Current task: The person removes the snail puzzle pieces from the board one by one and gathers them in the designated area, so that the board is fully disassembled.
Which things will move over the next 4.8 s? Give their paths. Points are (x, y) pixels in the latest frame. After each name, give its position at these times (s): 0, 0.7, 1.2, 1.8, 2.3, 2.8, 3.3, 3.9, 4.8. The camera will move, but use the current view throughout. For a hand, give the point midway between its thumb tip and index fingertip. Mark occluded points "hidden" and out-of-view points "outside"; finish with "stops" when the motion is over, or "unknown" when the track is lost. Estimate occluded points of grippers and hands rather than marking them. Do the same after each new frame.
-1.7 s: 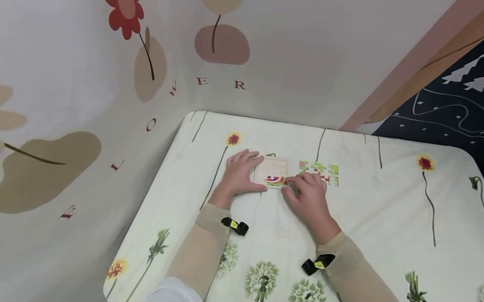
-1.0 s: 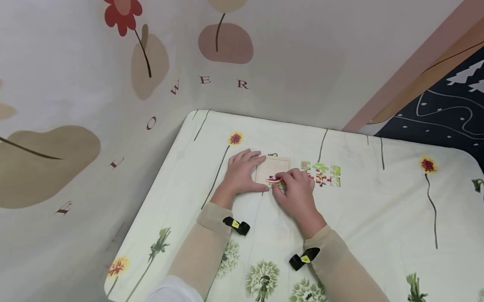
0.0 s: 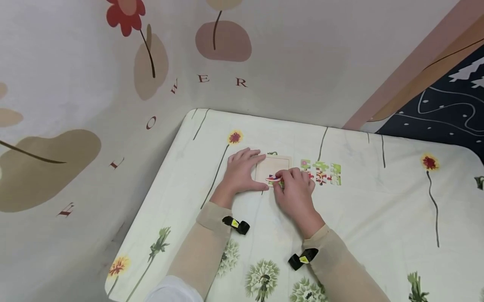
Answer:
purple and white snail puzzle piece: (274, 180) (274, 179) (274, 179) (272, 181) (272, 180) (271, 180) (271, 181) (284, 175) (305, 180)
right hand: (270, 180) (270, 179) (269, 180) (266, 181) (267, 180) (266, 182) (266, 183) (278, 179) (302, 183)

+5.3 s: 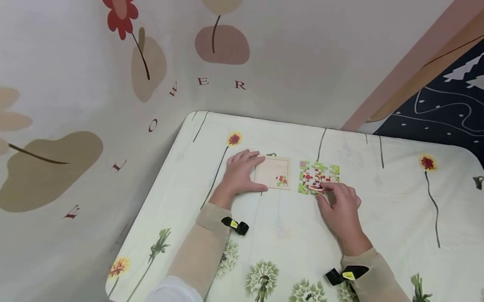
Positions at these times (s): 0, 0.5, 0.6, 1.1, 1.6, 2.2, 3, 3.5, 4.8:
right hand: (314, 192) (318, 200) (318, 199) (318, 197) (315, 191) (283, 188) (272, 182) (272, 180) (273, 177)

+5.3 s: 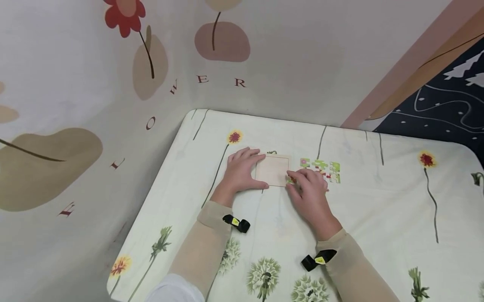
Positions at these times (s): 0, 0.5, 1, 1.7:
green and red corner puzzle piece: (290, 180) (299, 182) (319, 184) (333, 187)
right hand: (282, 180) (290, 183) (309, 186) (324, 190)

